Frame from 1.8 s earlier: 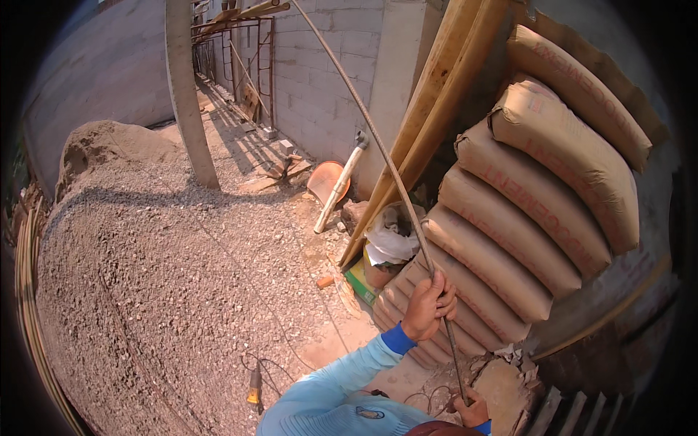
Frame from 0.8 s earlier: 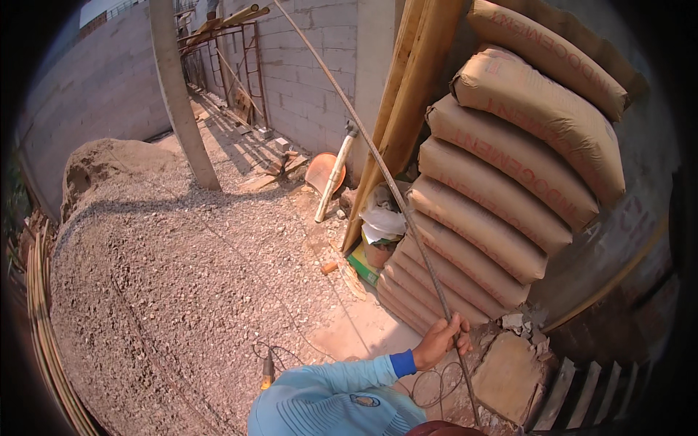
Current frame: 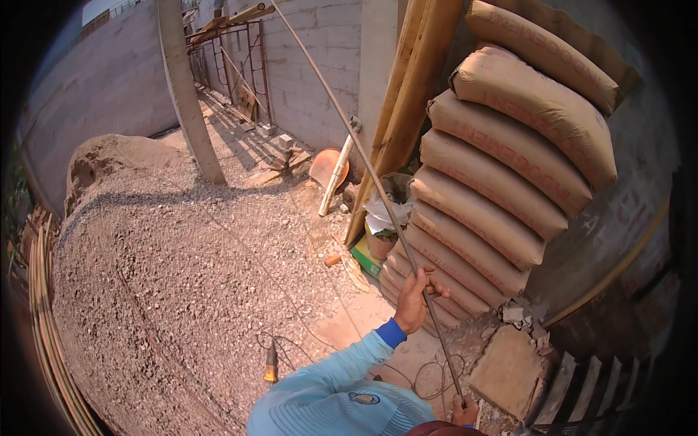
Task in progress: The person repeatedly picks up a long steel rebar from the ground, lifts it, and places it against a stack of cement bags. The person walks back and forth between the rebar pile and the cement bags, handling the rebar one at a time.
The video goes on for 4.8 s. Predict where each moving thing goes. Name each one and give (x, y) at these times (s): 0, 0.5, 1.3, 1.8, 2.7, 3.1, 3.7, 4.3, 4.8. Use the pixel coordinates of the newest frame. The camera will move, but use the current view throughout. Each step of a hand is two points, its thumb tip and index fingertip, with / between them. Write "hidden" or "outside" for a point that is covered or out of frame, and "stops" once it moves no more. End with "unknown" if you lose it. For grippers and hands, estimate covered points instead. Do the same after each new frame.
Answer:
long steel rebar: (385, 199) (392, 186) (370, 164) (379, 147) (378, 171) (378, 165) (394, 144) (392, 136) (384, 99)
left hand: (416, 270)/(435, 271) (429, 309)/(455, 311) (424, 281)/(428, 295) (394, 172)/(403, 187) (401, 210)/(409, 228) (384, 151)/(395, 168) (404, 146)/(416, 154) (405, 154)/(417, 162) (369, 160)/(382, 164)
right hand: (456, 397)/(457, 408) (448, 365)/(446, 372) (412, 224)/(408, 228) (440, 331)/(440, 333) (393, 166)/(398, 168) (443, 321)/(445, 314) (463, 286)/(463, 300) (462, 295)/(461, 306) (433, 190)/(434, 208)

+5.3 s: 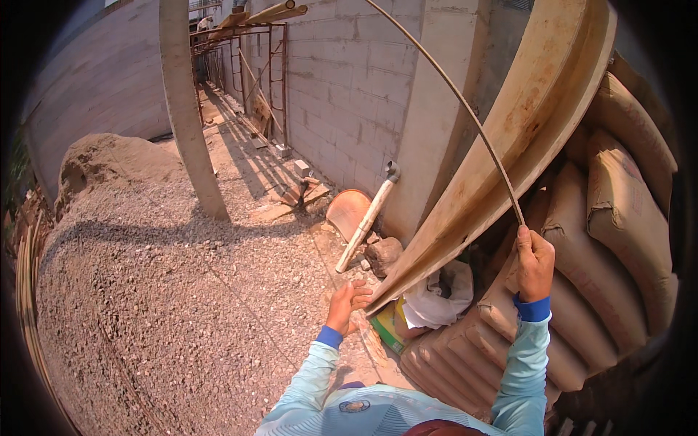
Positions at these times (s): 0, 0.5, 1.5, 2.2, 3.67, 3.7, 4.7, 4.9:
long steel rebar: (465, 102) (443, 41) hidden (327, 10) hidden hidden hidden hidden
left hand: (349, 282)/(363, 283) (322, 250)/(336, 252) (266, 225)/(276, 231) (262, 248)/(271, 250) outside/(384, 432) outside outside outside
right hand: (524, 226)/(521, 253) (458, 58)/(472, 81) outside (326, 48)/(325, 39) (318, 311)/(321, 313) (311, 324)/(315, 326) outside outside

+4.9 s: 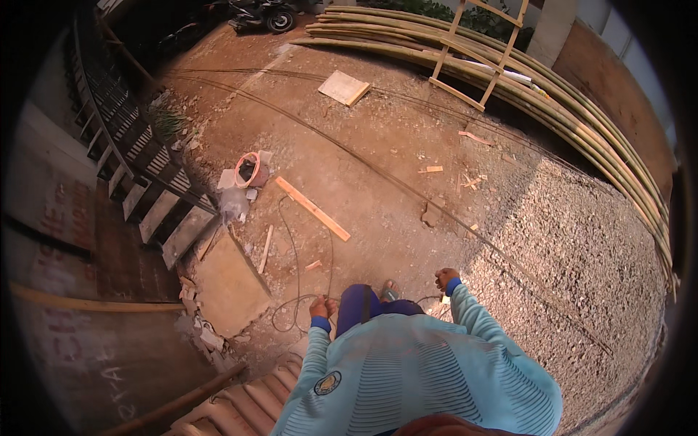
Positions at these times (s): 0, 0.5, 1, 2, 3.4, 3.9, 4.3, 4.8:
long steel rebar: (369, 165) (369, 165) (369, 165) (369, 165) (369, 165) (374, 172) (375, 164) (383, 140)
left hand: (321, 297)/(326, 298) (331, 275)/(327, 277) (337, 162)/(339, 169) (424, 135)/(421, 140) (437, 127)/(444, 130) (448, 132)/(454, 134) (452, 133)/(458, 135) (451, 144)/(453, 147)
right hand: (435, 275)/(434, 277) (436, 289)/(438, 289) (426, 247)/(426, 253) (402, 243)/(401, 247) (386, 166)/(383, 167) (398, 182)/(396, 183) (403, 173)/(400, 177) (405, 152)/(400, 149)

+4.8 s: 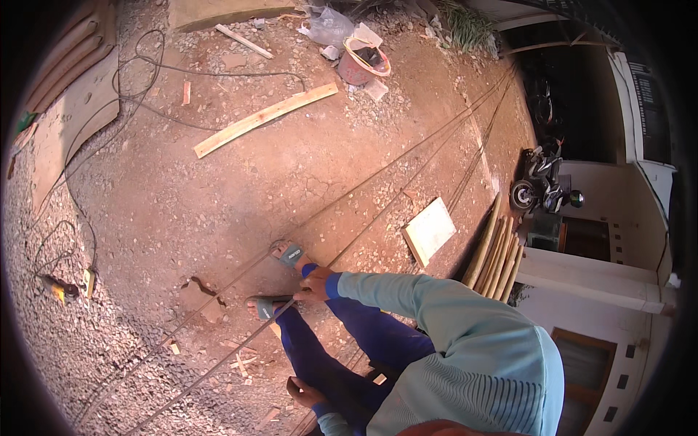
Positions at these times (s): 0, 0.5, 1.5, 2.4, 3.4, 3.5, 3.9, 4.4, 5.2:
long steel rebar: (316, 280) (317, 371) hidden hidden hidden hidden hidden hidden hidden
left hand: (291, 378)/(288, 375) (240, 384)/(241, 359) unknown
right hand: (297, 298)/(309, 290) (334, 307)/(344, 291) (369, 85)/(405, 102) unknown

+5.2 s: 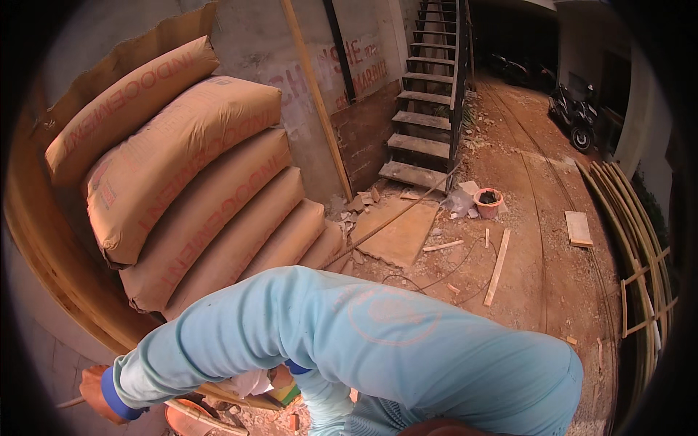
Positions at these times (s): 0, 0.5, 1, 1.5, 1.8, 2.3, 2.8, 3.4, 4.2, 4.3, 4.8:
long steel rebar: (344, 253) (189, 397) (129, 426) outside outside outside outside (109, 353) (135, 299) (135, 284) (128, 259)
right hand: (121, 408)/(114, 395) (346, 323)/(336, 304) (182, 402)/(205, 403) (323, 345)/(312, 347) (334, 334)/(342, 324) outside (331, 346)/(317, 343) (234, 296)/(257, 303) (329, 227)/(301, 232) (360, 221)/(347, 223) (370, 198)/(366, 196)

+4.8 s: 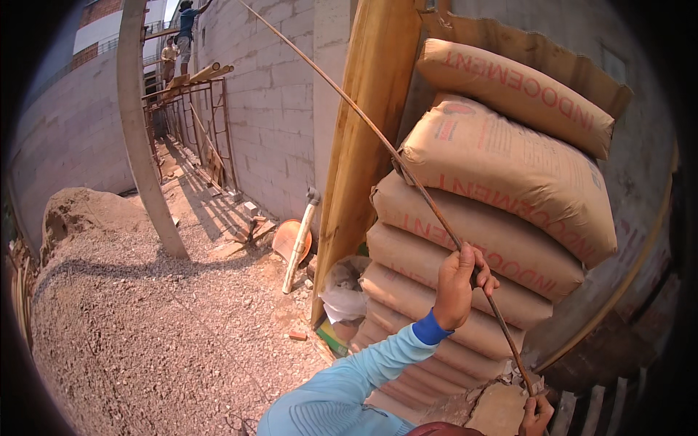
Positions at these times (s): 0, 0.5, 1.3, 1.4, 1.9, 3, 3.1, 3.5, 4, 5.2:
long steel rebar: (412, 175) (439, 171) (423, 168) (428, 168) (443, 173) (409, 167) (404, 170) (447, 155) (426, 172) (368, 218)
left hand: (463, 244)/(481, 263) (449, 175)/(471, 194) (488, 330)/(507, 325) (504, 351)/(519, 341) (512, 385)/(521, 384) (505, 396)/(516, 387) (503, 398)/(514, 389) (496, 409)/(512, 396) (492, 414)/(505, 403) (449, 326)/(466, 333)
right hand: (529, 400)/(531, 395) (538, 367)/(533, 384) (515, 305)/(510, 330) (515, 304)/(511, 329) (515, 336)/(510, 360) (503, 335)/(500, 359) (500, 341)/(497, 365) (524, 350)/(517, 373) (507, 356)/(501, 378) (467, 309)/(463, 301)

